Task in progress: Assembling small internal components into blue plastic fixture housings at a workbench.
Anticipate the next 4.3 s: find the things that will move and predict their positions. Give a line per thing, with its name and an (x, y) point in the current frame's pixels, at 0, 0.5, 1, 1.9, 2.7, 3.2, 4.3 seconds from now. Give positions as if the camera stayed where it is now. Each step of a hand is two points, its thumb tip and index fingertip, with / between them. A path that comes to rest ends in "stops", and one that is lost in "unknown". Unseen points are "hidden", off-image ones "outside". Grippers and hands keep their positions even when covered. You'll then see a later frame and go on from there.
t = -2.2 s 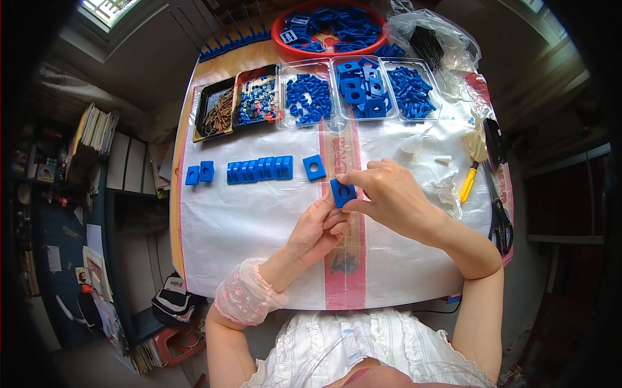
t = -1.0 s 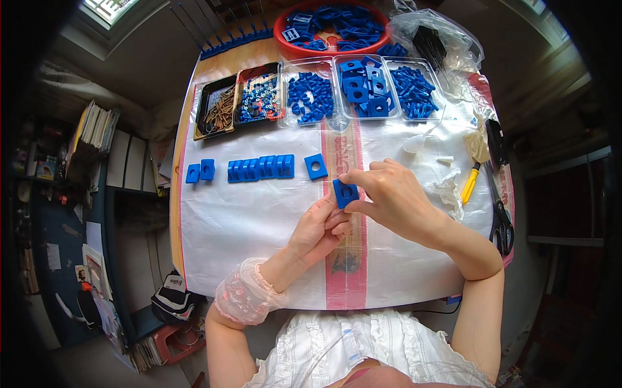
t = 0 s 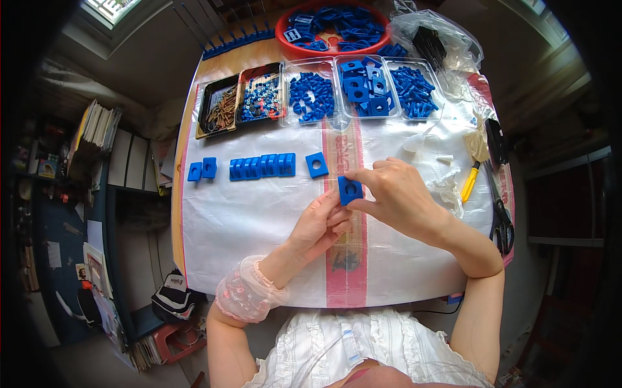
blue plastic fixture housing: (350, 190) (354, 192) (355, 195) (364, 201) stops
left hand: (337, 188)/(350, 192) (345, 194)/(357, 193) (349, 196)/(359, 193) (358, 206)/(367, 194) stops
right hand: (360, 201)/(358, 178) (363, 203)/(370, 186) (360, 208)/(366, 185) (374, 200)/(366, 187) stops

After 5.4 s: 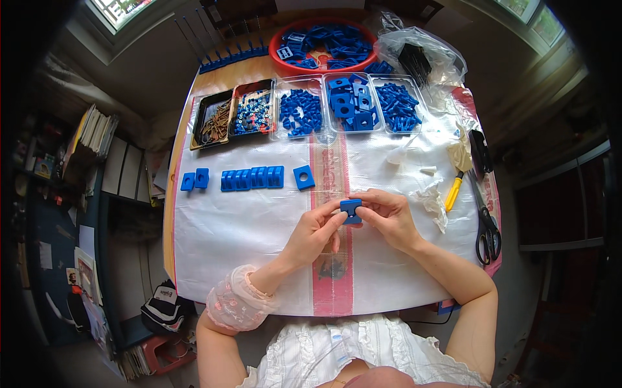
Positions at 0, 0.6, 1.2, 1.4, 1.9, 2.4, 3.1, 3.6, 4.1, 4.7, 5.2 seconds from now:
right hand: (360, 211)/(351, 197) (360, 212)/(352, 200) (360, 211)/(352, 200) (360, 212)/(352, 200) (360, 213)/(351, 201) (357, 217)/(352, 208) (358, 216)/(354, 205) (359, 214)/(354, 207) (361, 214)/(358, 216) stops

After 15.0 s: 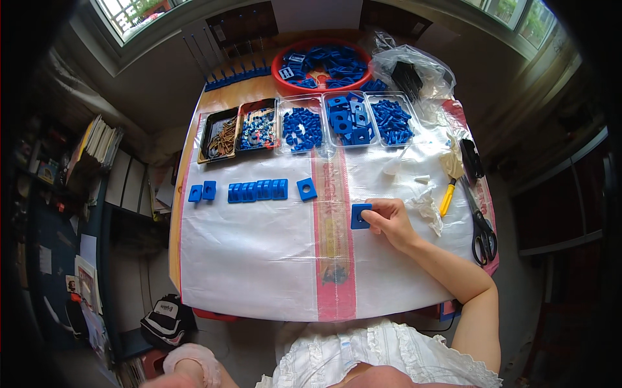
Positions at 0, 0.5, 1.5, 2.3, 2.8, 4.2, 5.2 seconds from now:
left hand: outside (261, 340)/(271, 342) (271, 332)/(280, 338) (276, 337)/(283, 345) (278, 352)/(268, 353) (345, 220)/(354, 208) (346, 221)/(354, 207)
right hand: (361, 214)/(357, 218) (361, 215)/(356, 217) (361, 213)/(356, 215) (361, 214)/(356, 215) (360, 212)/(356, 215) (360, 211)/(361, 224) (369, 202)/(358, 221)

